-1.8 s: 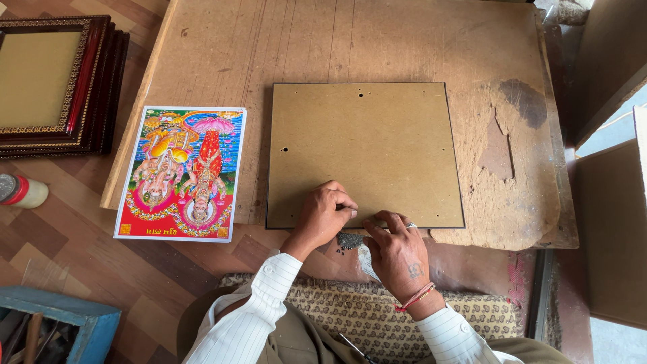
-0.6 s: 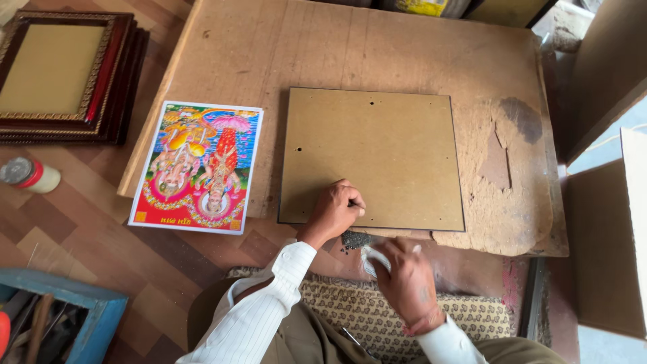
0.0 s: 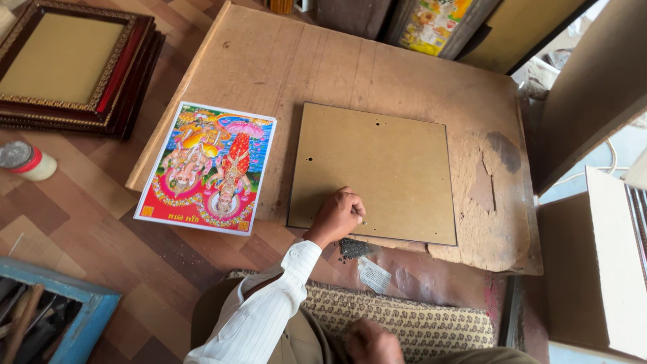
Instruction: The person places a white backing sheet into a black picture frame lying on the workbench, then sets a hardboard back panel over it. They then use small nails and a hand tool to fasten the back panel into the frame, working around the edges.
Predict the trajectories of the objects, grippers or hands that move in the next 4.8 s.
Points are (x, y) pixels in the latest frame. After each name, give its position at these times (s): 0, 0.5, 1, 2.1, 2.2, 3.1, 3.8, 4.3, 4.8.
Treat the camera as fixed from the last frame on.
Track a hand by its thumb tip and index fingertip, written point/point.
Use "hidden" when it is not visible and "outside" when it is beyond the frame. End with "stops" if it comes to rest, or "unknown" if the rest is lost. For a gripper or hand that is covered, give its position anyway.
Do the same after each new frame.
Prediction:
black-handled screwdriver: (378, 317) (397, 280) (415, 223) (383, 206) (384, 206) (388, 206) (386, 208) (387, 212) (384, 207)
left hand: (356, 216)/(359, 215) (375, 216)/(374, 215) (377, 213)/(377, 218) (357, 226)/(363, 226) (357, 227)/(363, 227) (356, 228)/(366, 227) (356, 227)/(366, 228) (367, 228)/(366, 228) (373, 224)/(373, 220)
right hand: (354, 336)/(353, 332) (390, 258)/(399, 249) (409, 231)/(421, 203) (386, 218)/(395, 194) (386, 218)/(395, 194) (384, 214)/(399, 198) (382, 215)/(390, 193) (380, 214)/(394, 211) (388, 212)/(393, 201)

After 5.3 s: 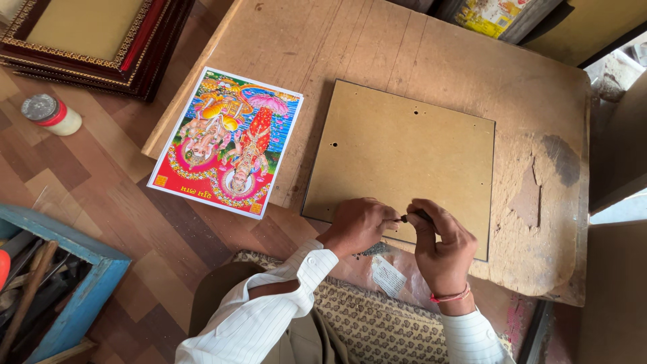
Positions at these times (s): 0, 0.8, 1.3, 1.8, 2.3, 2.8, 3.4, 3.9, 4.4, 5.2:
left hand: (396, 222)/(397, 221) (401, 225)/(398, 218) (400, 223)/(397, 218) (401, 223)/(397, 218) (401, 225)/(395, 219) (398, 221)/(397, 215) (399, 221)/(399, 216) (397, 222)/(396, 217) (400, 223)/(398, 220) (383, 218)/(399, 208)
right hand: (414, 213)/(418, 201) (410, 209)/(428, 214) (411, 216)/(422, 201) (412, 216)/(422, 195) (414, 215)/(417, 207) (411, 213)/(419, 194) (415, 214)/(416, 202) (407, 213)/(415, 195) (406, 213)/(415, 210) (410, 214)/(415, 208)

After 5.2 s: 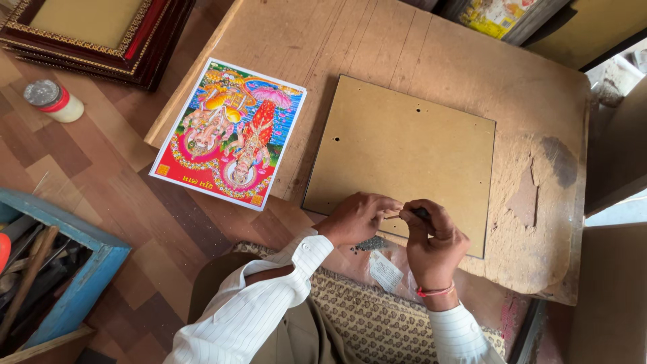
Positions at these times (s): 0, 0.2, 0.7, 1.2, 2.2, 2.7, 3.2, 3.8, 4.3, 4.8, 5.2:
black picture frame with hardboard back: (406, 164) (407, 162) (422, 153) stops
black-handled screwdriver: (408, 214) (434, 214) (462, 289) (458, 242) (399, 257) (396, 258) (396, 258) (395, 258) (415, 228) (402, 204) (397, 203)
left hand: (382, 215)/(399, 206) (375, 233)/(393, 209) (405, 230)/(412, 215) (351, 240)/(354, 234) (349, 201)/(351, 199) (349, 202)/(350, 201) (353, 203)/(353, 199) (352, 201)/(352, 198) (357, 199)/(359, 196) (362, 202)/(362, 203) (359, 201)/(359, 202)
right hand: (409, 212)/(415, 206) (449, 203)/(458, 188) (477, 255)/(466, 244) (451, 231)/(448, 226) (372, 239)/(373, 206) (370, 241)/(374, 208) (370, 241)/(373, 209) (368, 241)/(376, 208) (417, 219)/(430, 191) (403, 196)/(408, 186) (396, 195)/(399, 188)

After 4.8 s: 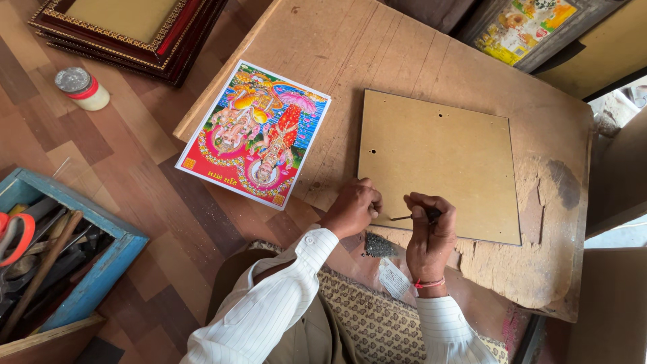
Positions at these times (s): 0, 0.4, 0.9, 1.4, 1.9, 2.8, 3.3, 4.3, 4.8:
black-handled screwdriver: (417, 215) (412, 215) (412, 215) (413, 213) (412, 213) (414, 212) (412, 211) (403, 202) (399, 202)
right hand: (418, 208)/(423, 199) (411, 207)/(415, 200) (411, 205)/(417, 196) (412, 203)/(418, 194) (411, 203)/(417, 194) (412, 211)/(426, 186) (411, 210)/(424, 185) (399, 199)/(417, 175) (393, 199)/(409, 177)

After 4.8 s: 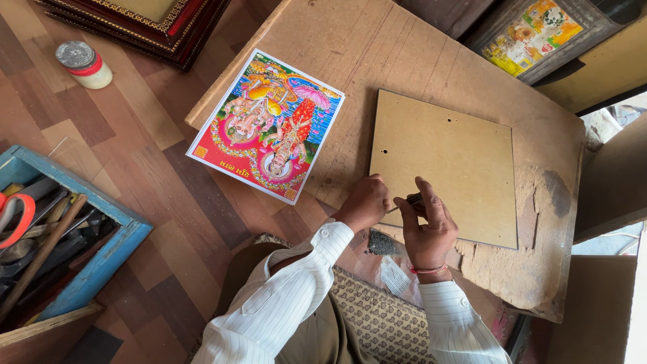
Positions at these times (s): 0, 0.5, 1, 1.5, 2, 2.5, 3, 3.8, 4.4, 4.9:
right hand: (401, 200)/(419, 179) (400, 200)/(418, 180) (402, 197)/(418, 182) (404, 193)/(414, 170) (408, 192)/(417, 167) (402, 191)/(419, 162) (408, 189)/(423, 171) (417, 192)/(425, 169) (412, 189)/(417, 167) (413, 189)/(420, 168)

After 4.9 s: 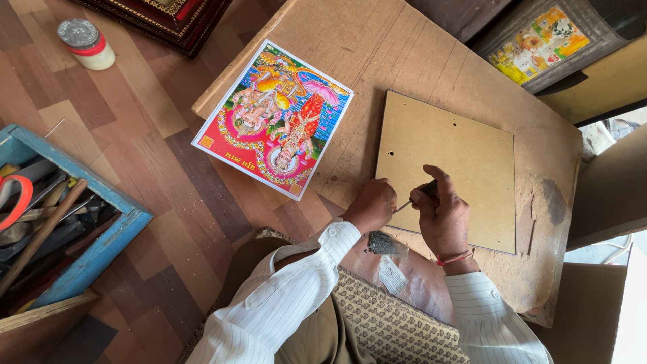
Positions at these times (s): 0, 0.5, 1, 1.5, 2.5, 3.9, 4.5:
black picture frame with hardboard back: (448, 170) (448, 170) (449, 171) (441, 207) (413, 183) stops
black-handled screwdriver: (417, 197) (413, 192) (416, 198) (450, 287) (473, 287) stops
left hand: (387, 206)/(388, 211) (398, 212)/(392, 212) (378, 204)/(374, 185) (411, 284)/(402, 275) (427, 268)/(424, 264) (445, 277)/(443, 275) (445, 284)/(445, 282)
right hand: (417, 192)/(425, 171) (413, 188)/(417, 165) (411, 188)/(426, 190) (437, 288)/(440, 284) (495, 309)/(467, 279) (472, 291)/(468, 283) (471, 292)/(467, 283)

